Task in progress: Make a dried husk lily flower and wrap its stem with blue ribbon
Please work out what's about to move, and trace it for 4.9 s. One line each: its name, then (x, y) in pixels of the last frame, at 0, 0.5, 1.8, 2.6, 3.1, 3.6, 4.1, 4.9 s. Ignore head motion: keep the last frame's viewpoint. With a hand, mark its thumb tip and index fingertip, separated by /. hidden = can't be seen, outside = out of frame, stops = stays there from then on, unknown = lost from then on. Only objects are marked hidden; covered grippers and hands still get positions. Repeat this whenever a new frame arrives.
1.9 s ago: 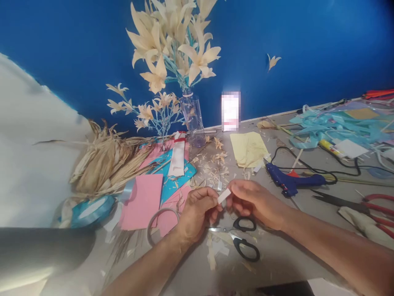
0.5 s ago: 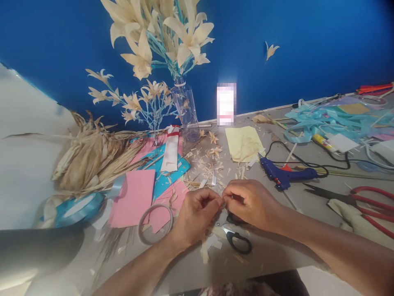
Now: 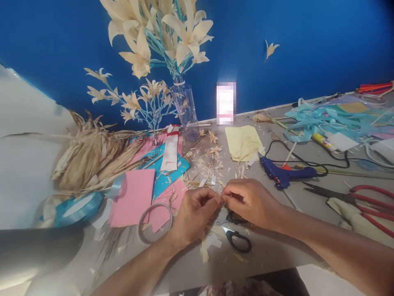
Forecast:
left hand: (221, 199)/(220, 207) (223, 199)/(222, 209) (222, 201)/(219, 208) (224, 203)/(222, 209) (218, 207)/(218, 210) (216, 206)/(218, 212) (224, 204)/(222, 208) (222, 203)/(220, 210)

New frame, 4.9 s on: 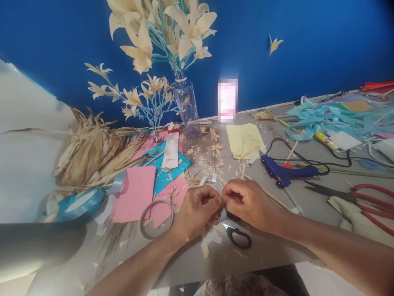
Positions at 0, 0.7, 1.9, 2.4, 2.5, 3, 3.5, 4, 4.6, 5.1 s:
small strip of white tape: (222, 200) (222, 192) (217, 183) (220, 182) (221, 185) (219, 194) (260, 147) (256, 155) (255, 155) (253, 154)
left hand: (223, 200)/(221, 207) (225, 194)/(224, 191) (218, 184)/(215, 183) (214, 185)/(219, 178) (208, 181)/(210, 171) (205, 177)/(205, 188) (185, 159)/(183, 166) (187, 166)/(183, 174) (166, 180)/(166, 188) (105, 172)/(103, 185)
right hand: (229, 199)/(228, 205) (224, 195)/(226, 201) (217, 189)/(216, 186) (220, 180)/(225, 187) (222, 180)/(226, 188) (219, 193)/(223, 197) (267, 136)/(261, 148) (262, 143)/(259, 153) (259, 147)/(257, 154) (257, 147)/(254, 154)

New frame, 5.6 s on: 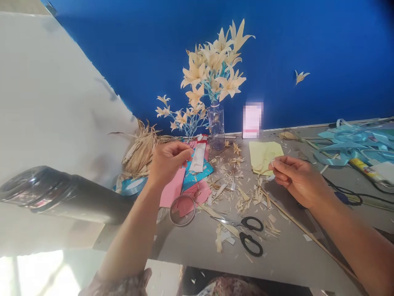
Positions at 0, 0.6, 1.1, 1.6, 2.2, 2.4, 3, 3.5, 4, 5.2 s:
small strip of white tape: (270, 167) (272, 164) (266, 169) (247, 183) (244, 183) (244, 183) (244, 184) (246, 186) (244, 186) hidden
small dried husk lily flower: (238, 161) (238, 155) (238, 149) (237, 174) (239, 174) (242, 175) (244, 177) (244, 179) (241, 181) (252, 197)
left hand: (192, 149)/(192, 153) (231, 159)/(233, 158) (237, 152)/(235, 159) (237, 176)/(232, 179) (240, 178)/(237, 183) (242, 179)/(239, 184) (247, 186)/(243, 184) (248, 185)/(244, 189) (244, 181)/(240, 188) (242, 190)/(246, 196)
right hand: (274, 161)/(274, 167) (274, 157)/(272, 166) (268, 162)/(266, 171) (250, 183)/(252, 188) (248, 184)/(248, 188) (248, 184)/(251, 189) (250, 183)/(254, 190) (250, 185)/(257, 192) (248, 187)/(251, 192) (257, 184)/(253, 190)

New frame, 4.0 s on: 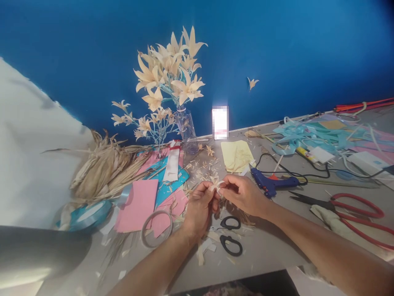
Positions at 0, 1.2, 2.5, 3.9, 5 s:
small dried husk lily flower: (215, 184) (226, 199) (208, 178) (206, 177) (211, 179)
left hand: (216, 185)/(214, 192) (215, 195)/(219, 201) (209, 183)/(205, 189) (208, 180)/(204, 189) (213, 183)/(209, 191)
right hand: (222, 190)/(225, 195) (228, 186)/(225, 192) (225, 187)/(229, 192) (220, 188)/(221, 187) (217, 189)/(220, 191)

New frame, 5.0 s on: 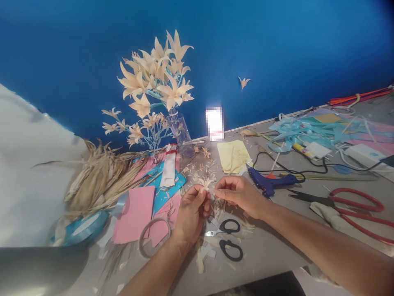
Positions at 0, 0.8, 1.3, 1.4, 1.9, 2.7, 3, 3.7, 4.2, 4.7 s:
small dried husk lily flower: (206, 183) (225, 210) (223, 223) (223, 223) (216, 200) (214, 192) (210, 190) (209, 187) (213, 192) (215, 201)
left hand: (208, 188)/(205, 196) (223, 210)/(219, 219) (226, 223)/(217, 237) (224, 222)/(215, 237) (221, 201)/(222, 205) (220, 197)/(214, 201) (215, 194)/(213, 199) (213, 193)/(213, 199) (214, 196)/(215, 203) (218, 202)/(221, 217)
right hand: (213, 193)/(216, 195) (220, 200)/(218, 204) (221, 213)/(221, 215) (222, 213)/(222, 216) (223, 200)/(227, 204) (222, 195)/(223, 197) (221, 195)/(222, 198) (221, 191)/(222, 196) (219, 191)/(221, 197) (219, 201)/(220, 204)

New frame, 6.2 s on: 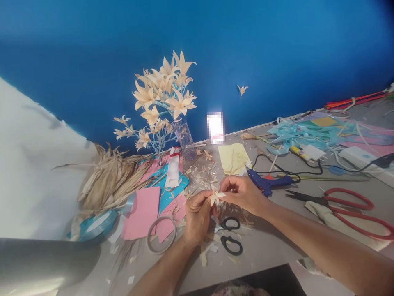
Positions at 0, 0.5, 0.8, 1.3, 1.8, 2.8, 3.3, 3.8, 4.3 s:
small dried husk lily flower: (215, 197) (218, 192) (216, 194) (211, 190) (214, 194) (222, 202) stops
left hand: (217, 194)/(220, 199) (220, 196)/(220, 201) (221, 197)/(221, 204) (218, 195)/(224, 204) (221, 200)/(222, 207) (226, 206)/(225, 210) (223, 203)/(217, 205) stops
right hand: (218, 198)/(222, 196) (217, 196)/(222, 193) (217, 199)/(221, 197) (219, 196)/(222, 195) (218, 197)/(214, 193) (221, 192)/(216, 194) (222, 184)/(223, 191) (217, 194)/(223, 201) (218, 192)/(226, 200)

